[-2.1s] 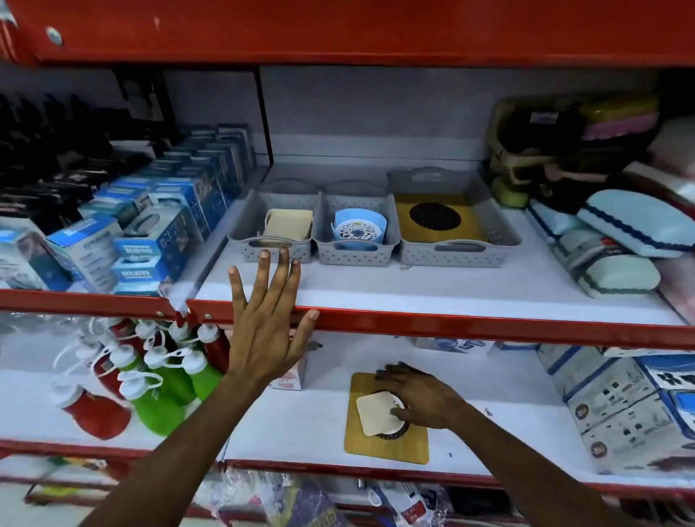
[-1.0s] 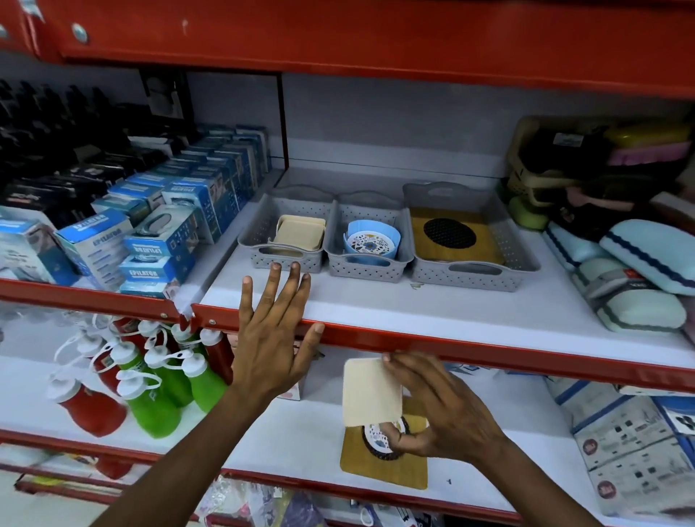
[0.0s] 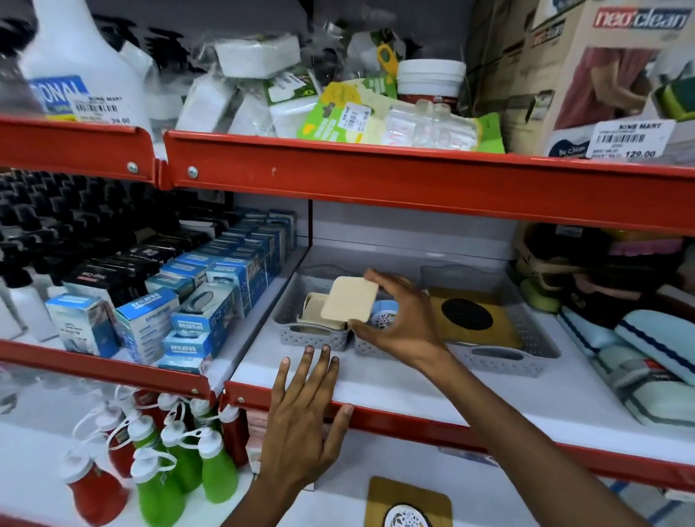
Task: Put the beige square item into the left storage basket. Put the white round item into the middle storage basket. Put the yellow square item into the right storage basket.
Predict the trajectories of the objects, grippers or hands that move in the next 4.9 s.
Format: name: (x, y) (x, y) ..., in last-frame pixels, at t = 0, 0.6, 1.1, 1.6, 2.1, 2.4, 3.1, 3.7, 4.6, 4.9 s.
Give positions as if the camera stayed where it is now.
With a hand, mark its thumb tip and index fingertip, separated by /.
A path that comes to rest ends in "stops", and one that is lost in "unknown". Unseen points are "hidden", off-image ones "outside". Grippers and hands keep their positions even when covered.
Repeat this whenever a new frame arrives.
beige square coaster: (350, 300) (325, 307) stops
white round patterned coaster: (406, 522) (406, 522) (406, 522) outside (402, 521) (408, 503) (411, 325) (392, 322) stops
yellow square trivet with black mesh center: (408, 513) (408, 513) (408, 513) (408, 513) (408, 513) (408, 513) (408, 513) (408, 513) (408, 513) outside
left hand: (347, 403)/(337, 360) (348, 402)/(338, 359) (345, 398)/(335, 359) (350, 392)/(338, 356) (346, 395)/(334, 358) (345, 396)/(333, 362) (346, 397)/(337, 363) (347, 399)/(339, 367) outside/(376, 461) outside/(377, 498)
right hand: (352, 325)/(367, 274) (326, 320)/(338, 280) (393, 433)/(394, 362) outside/(406, 493) outside/(396, 485) outside/(408, 460) (395, 352)/(417, 309) (390, 318)/(401, 303) outside/(428, 500) outside

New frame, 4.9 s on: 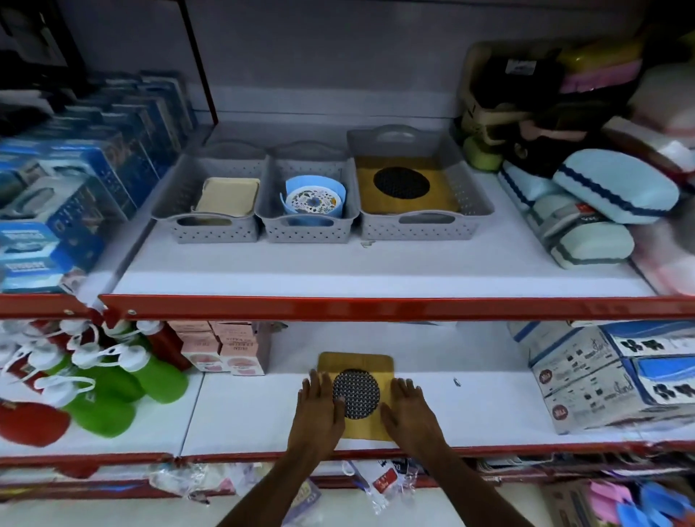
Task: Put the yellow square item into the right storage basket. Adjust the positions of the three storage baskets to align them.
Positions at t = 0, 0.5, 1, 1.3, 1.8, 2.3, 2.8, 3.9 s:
yellow square trivet with black mesh center: (355, 393) (357, 391) (361, 319) (365, 258) (400, 186) (413, 173) (407, 177) (403, 180)
left hand: (339, 394)/(324, 371) (316, 394)/(314, 376) (294, 329)/(275, 303) (299, 283)/(274, 207) (353, 191)/(352, 173) (384, 172)/(392, 176) (381, 190)/(386, 189) (285, 204)/(301, 203)
right hand: (380, 396)/(393, 382) (395, 395)/(398, 370) (433, 322)/(451, 292) (438, 259)/(457, 228) (444, 232)/(422, 201) (443, 160)/(435, 167) (438, 185)/(431, 194) (340, 195)/(347, 212)

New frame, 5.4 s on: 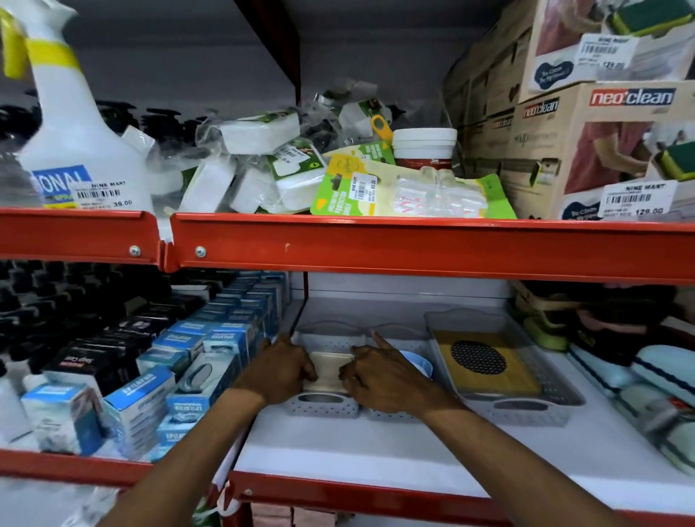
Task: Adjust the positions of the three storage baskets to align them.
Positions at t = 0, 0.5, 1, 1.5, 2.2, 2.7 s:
beige square coaster: (328, 371) (332, 368) (326, 392) (321, 420) stops
yellow square trivet with black mesh center: (479, 358) (479, 358) (479, 358) (479, 358) (479, 360) (496, 394)
small gray perforated basket: (325, 376) (325, 371) (318, 394) (311, 418) stops
small gray perforated basket: (402, 375) (401, 370) (406, 397) (409, 418) (414, 424) (414, 424)
large gray perforated basket: (497, 365) (497, 365) (497, 365) (497, 365) (500, 370) (523, 413)
left hand: (299, 377)/(317, 376) (324, 385)/(340, 379) (326, 432)/(344, 424) (326, 467)/(336, 466) (330, 469)/(348, 459) (336, 465)/(350, 462)
right hand: (351, 374)/(362, 394) (383, 397)/(379, 387) (400, 437)/(372, 425) (395, 477)/(374, 462) (484, 427)/(464, 395) (515, 482)/(492, 467)

